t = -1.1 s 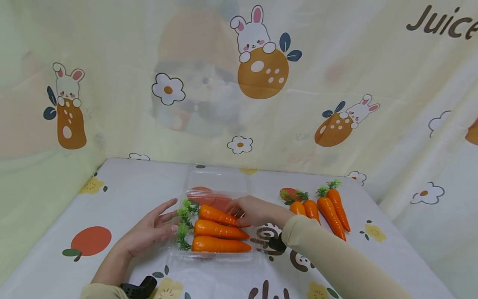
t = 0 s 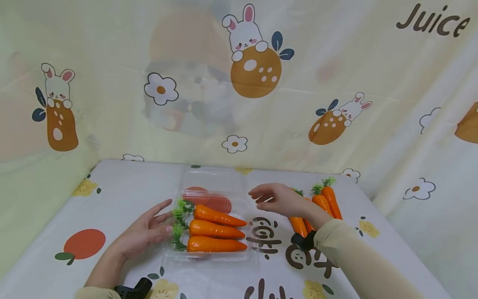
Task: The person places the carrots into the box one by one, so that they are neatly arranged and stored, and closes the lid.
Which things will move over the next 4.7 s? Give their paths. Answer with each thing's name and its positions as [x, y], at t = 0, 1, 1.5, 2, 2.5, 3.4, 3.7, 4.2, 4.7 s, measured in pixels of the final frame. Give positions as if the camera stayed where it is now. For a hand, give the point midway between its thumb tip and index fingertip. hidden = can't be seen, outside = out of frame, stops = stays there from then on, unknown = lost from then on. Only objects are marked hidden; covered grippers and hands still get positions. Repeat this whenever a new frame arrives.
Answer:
right hand: [260, 200] [312, 194] [329, 194] [342, 195] [345, 195] [342, 202] [340, 204] stops

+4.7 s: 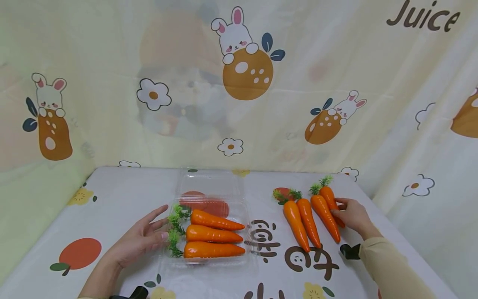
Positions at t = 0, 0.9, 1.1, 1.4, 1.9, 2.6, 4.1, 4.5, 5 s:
orange toy carrot: [331, 203] [342, 199] [341, 197] [335, 191] [313, 185] [276, 189] [216, 212] [210, 218] [209, 219]
right hand: [338, 205] [348, 199] [348, 197] [342, 193] [323, 189] [293, 192] [238, 210] [232, 214] [229, 216]

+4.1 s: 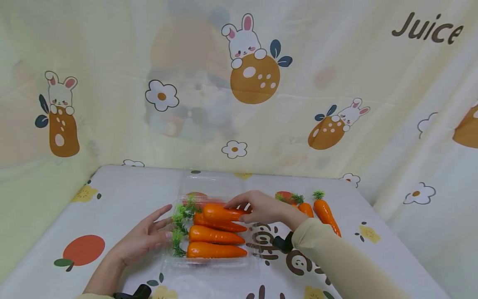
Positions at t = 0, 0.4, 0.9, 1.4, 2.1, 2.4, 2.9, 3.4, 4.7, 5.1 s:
orange toy carrot: [222, 213] [215, 219] stops
right hand: [241, 212] [236, 216] [232, 217] [230, 220] [231, 223] [231, 223] [235, 219] [248, 207] [315, 199] [329, 201]

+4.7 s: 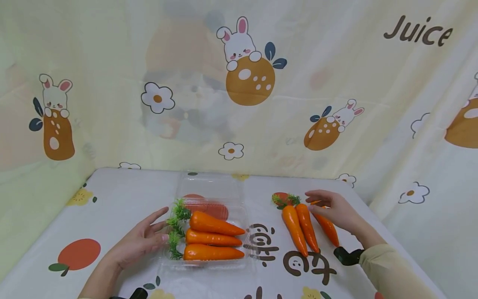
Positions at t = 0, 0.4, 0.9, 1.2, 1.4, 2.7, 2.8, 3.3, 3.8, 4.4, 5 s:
orange toy carrot: [326, 226] [326, 226] [326, 226] [326, 226] [326, 226] [324, 219] [325, 219] [326, 219] [330, 210] [322, 198] [298, 189]
right hand: [311, 199] [325, 201] [333, 204] [333, 206] [333, 207] [329, 213] [329, 213] [330, 212] [334, 206] [326, 195] [305, 187]

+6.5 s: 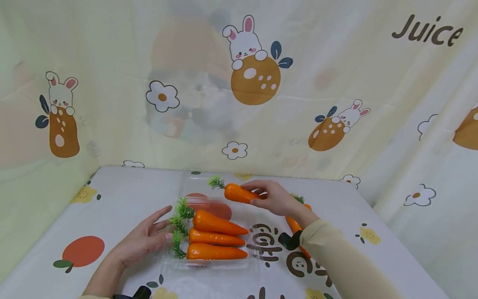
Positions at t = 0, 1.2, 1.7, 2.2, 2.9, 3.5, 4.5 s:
orange toy carrot: [242, 195] [223, 205] [218, 206] [216, 210] stops
right hand: [254, 194] [234, 200] [229, 202] [225, 207] [231, 208] [245, 200] [301, 195]

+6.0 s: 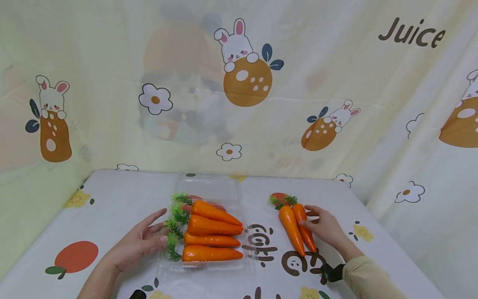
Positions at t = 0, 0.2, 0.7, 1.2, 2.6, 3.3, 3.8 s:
orange toy carrot: [304, 224] [305, 224] [305, 223] [309, 218] [293, 196] [260, 200] [235, 206]
right hand: [308, 213] [306, 214] [307, 214] [312, 209] [296, 187] [268, 195] [244, 203]

